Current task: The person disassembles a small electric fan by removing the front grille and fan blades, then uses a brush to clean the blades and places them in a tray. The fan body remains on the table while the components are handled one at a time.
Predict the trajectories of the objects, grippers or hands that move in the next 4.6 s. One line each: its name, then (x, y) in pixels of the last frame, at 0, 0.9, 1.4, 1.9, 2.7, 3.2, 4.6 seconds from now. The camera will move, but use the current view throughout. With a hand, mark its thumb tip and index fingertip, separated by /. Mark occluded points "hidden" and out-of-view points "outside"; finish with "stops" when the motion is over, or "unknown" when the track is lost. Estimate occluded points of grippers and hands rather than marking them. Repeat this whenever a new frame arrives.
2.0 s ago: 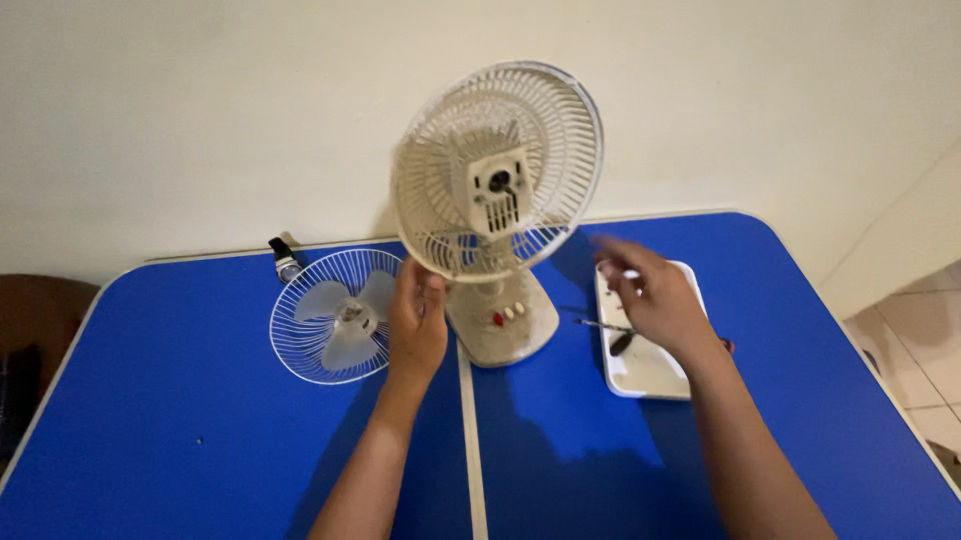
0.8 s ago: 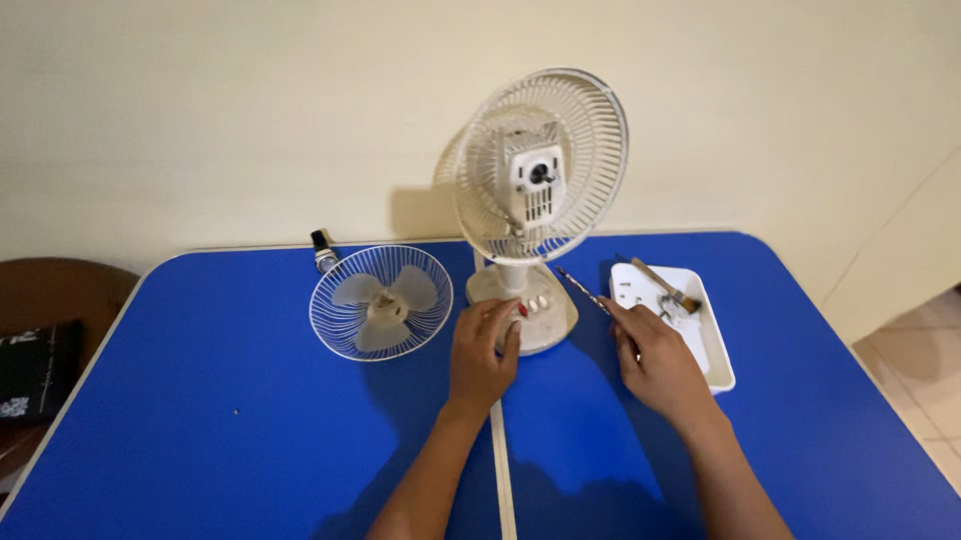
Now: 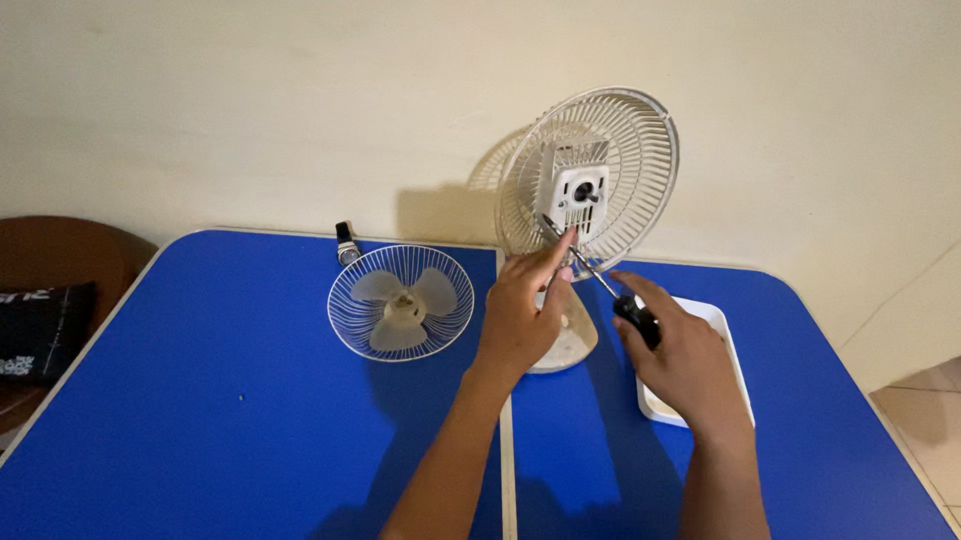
long screwdriver with red and black handle: (608, 289) (647, 278) (650, 276) (652, 258) (664, 245) (654, 248) (693, 255)
left hand: (565, 274)/(571, 232) (524, 268)/(510, 210) (535, 272)/(524, 216) (544, 227)/(508, 166) (533, 232)/(517, 171) (523, 230)/(511, 167) (541, 201)/(511, 162)
right hand: (619, 323)/(629, 277) (673, 316)/(689, 290) (673, 309)/(688, 284) (673, 299)/(685, 270) (686, 272)/(693, 249) (674, 274)/(676, 255) (716, 276)/(731, 256)

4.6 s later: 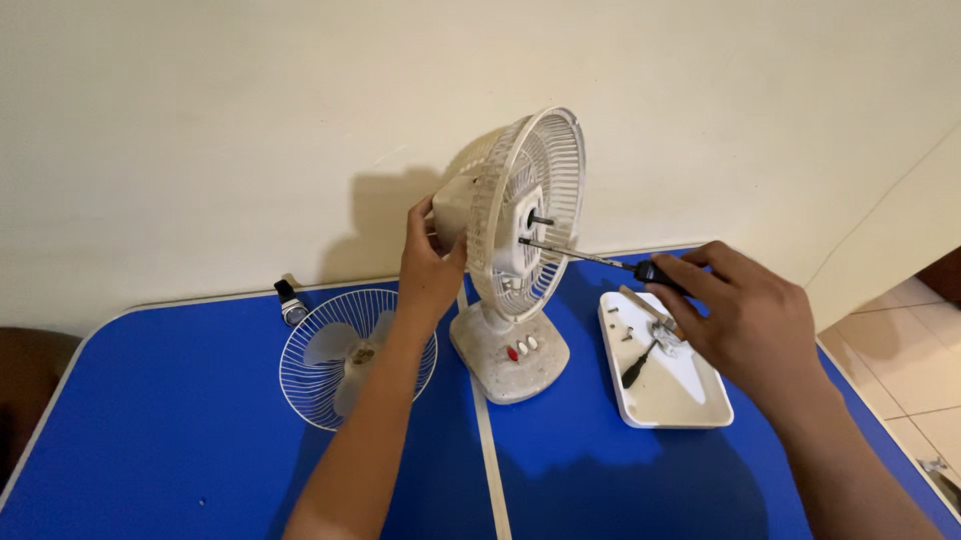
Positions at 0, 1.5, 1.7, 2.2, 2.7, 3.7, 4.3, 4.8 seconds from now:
white desk fan body with rear grille: (510, 246) (511, 252) (509, 250) (498, 267) (507, 261) (500, 261) stops
long screwdriver with red and black handle: (626, 267) (622, 283) (617, 279) (618, 286) (614, 290) (642, 272) (638, 281) (642, 291)
left hand: (474, 231)/(437, 196) (510, 278)/(457, 196) (508, 279)/(452, 197) (537, 314)/(458, 216) (530, 311)/(477, 205) (525, 323)/(453, 218) (526, 326)/(452, 222) (525, 334)/(459, 225)
right hand: (652, 284)/(663, 262) (644, 302)/(625, 272) (640, 301)/(619, 271) (647, 304)/(619, 282) (619, 311)/(605, 276) (594, 273)/(583, 272) (569, 276)/(574, 276) (560, 281)/(575, 281)

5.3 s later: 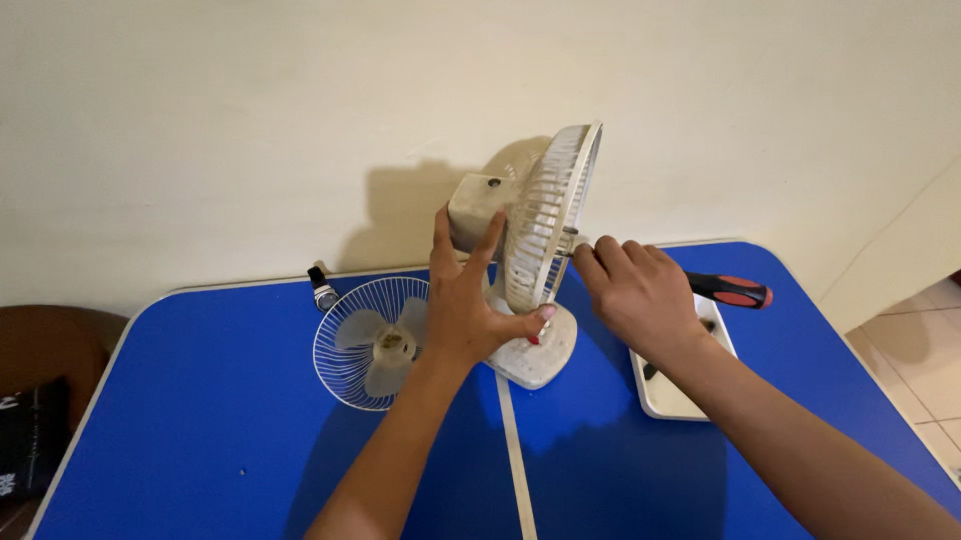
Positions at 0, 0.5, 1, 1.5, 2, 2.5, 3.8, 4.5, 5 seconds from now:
right hand: (595, 272)/(589, 258) (581, 266)/(573, 268) (600, 265)/(592, 261) (585, 264)/(585, 257) (575, 263)/(577, 271) (599, 271)/(584, 243) (572, 261)/(567, 253) (589, 278)/(582, 262) (578, 265)/(570, 256)

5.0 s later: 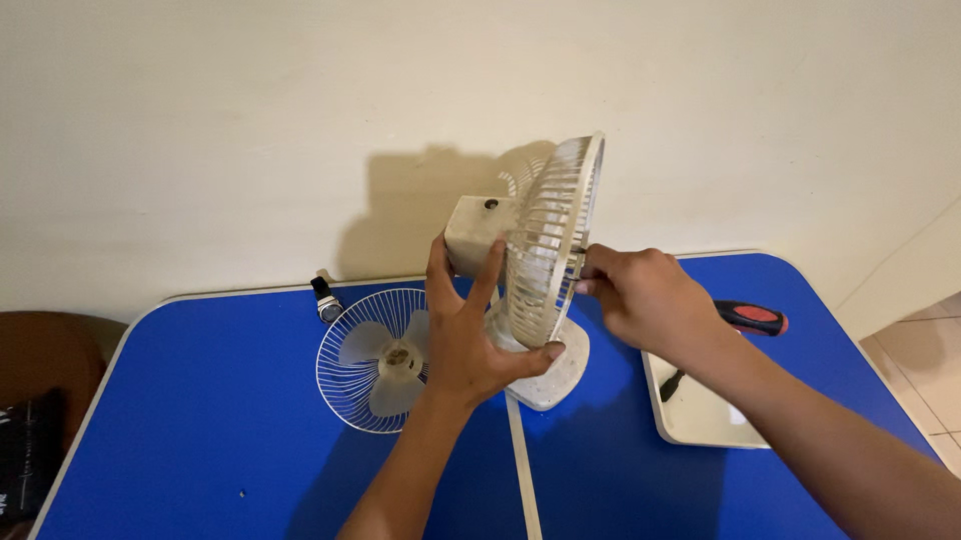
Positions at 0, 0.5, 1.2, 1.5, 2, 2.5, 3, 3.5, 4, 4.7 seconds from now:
white desk fan body with rear grille: (530, 266) (531, 264) (533, 266) (536, 265) (539, 269) (537, 265) (532, 265) (532, 264) (533, 269) (552, 277)
long screwdriver with red and black handle: (680, 301) (675, 302) (669, 311) (693, 288) (677, 282) (680, 280) (671, 273) (675, 268) (688, 266) (682, 298)
left hand: (563, 354)/(500, 238) (564, 357)/(504, 239) (557, 359)/(498, 234) (546, 365)/(496, 237) (489, 241)/(503, 208) (482, 239)/(493, 207) (479, 242)/(486, 210) (480, 243)/(485, 209) (490, 264)/(503, 214) (518, 277)/(537, 230)
right hand: (588, 285)/(580, 275) (579, 288)/(583, 299) (581, 300)/(582, 293) (626, 278)/(622, 270) (608, 265)/(601, 253) (606, 266)/(600, 255) (600, 262)/(592, 245) (606, 259)/(592, 241) (621, 261)/(598, 237) (617, 282)/(615, 270)

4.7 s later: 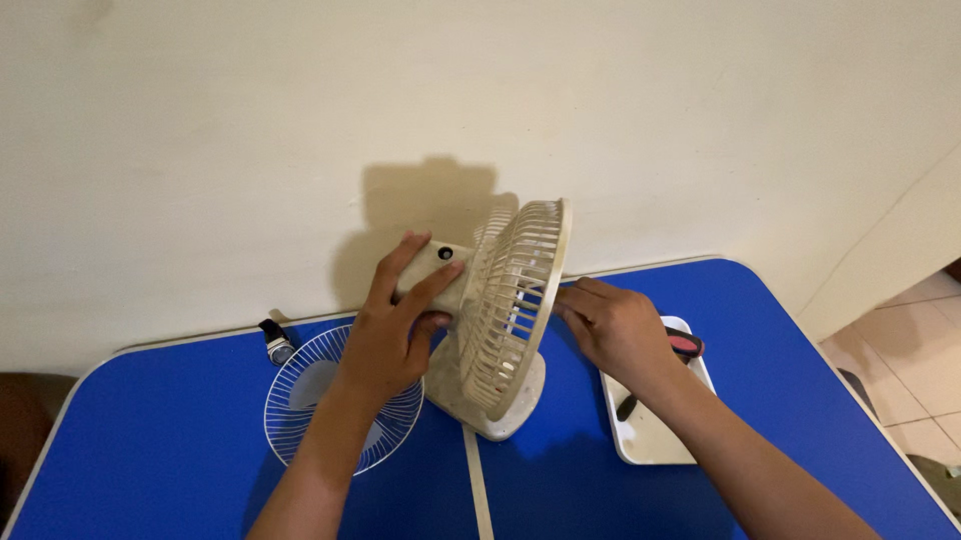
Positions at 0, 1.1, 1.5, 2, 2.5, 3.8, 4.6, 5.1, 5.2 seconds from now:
white desk fan body with rear grille: (483, 312) (485, 311) (485, 313) (486, 314) (487, 311) (484, 314) (511, 321) (507, 315) (507, 315)
long screwdriver with red and black handle: (620, 322) (626, 321) (625, 323) (635, 327) (641, 322) (632, 315) (616, 361) (642, 369) (645, 372)
left hand: (452, 313)/(462, 267) (443, 309)/(457, 264) (442, 311)/(455, 263) (446, 309)/(457, 265) (449, 312)/(460, 264) (456, 321)/(459, 271) (467, 330)/(461, 279) (458, 369)/(441, 327) (470, 380)/(454, 341)
right hand: (556, 310)/(554, 297) (553, 309)/(548, 299) (559, 309)/(547, 298) (554, 311)/(546, 302) (549, 297)/(538, 291) (556, 298)/(542, 295) (564, 339)/(553, 311) (601, 358)/(586, 339) (601, 364)/(588, 346)

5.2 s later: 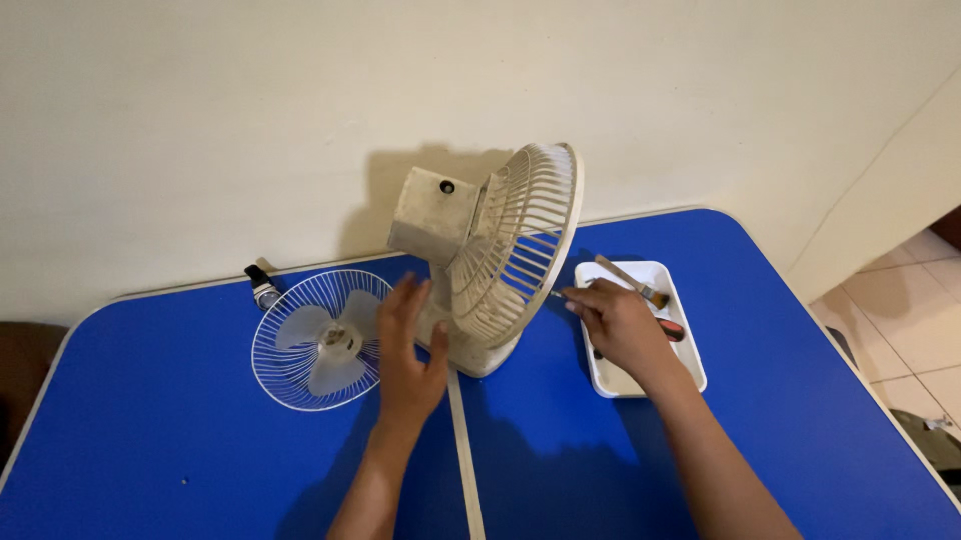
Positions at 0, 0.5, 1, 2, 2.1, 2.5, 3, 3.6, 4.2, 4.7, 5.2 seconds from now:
white desk fan body with rear grille: (480, 256) (480, 256) (480, 256) (480, 266) (479, 265) (478, 262) (486, 255) (446, 240) (470, 241) stops
long screwdriver with red and black handle: (616, 312) (615, 325) (603, 342) stops
left hand: (443, 322)/(426, 282) (468, 346)/(449, 309) (441, 320)/(422, 280) (427, 242)/(399, 189) (433, 249)/(392, 188) (521, 352)/(443, 244) (508, 338)/(455, 257) (429, 276)/(395, 223) (384, 255)/(389, 209) (353, 201)/(383, 171) (353, 206)/(388, 184)
right hand: (576, 309)/(564, 292) (578, 329)/(565, 313) (564, 306)/(565, 275) (559, 294)/(598, 160) (560, 295)/(597, 159) (574, 285)/(584, 161) (570, 181)/(574, 135) (505, 163)/(516, 108) (556, 184)/(562, 147) (576, 225)/(592, 186) (574, 232)/(591, 190)

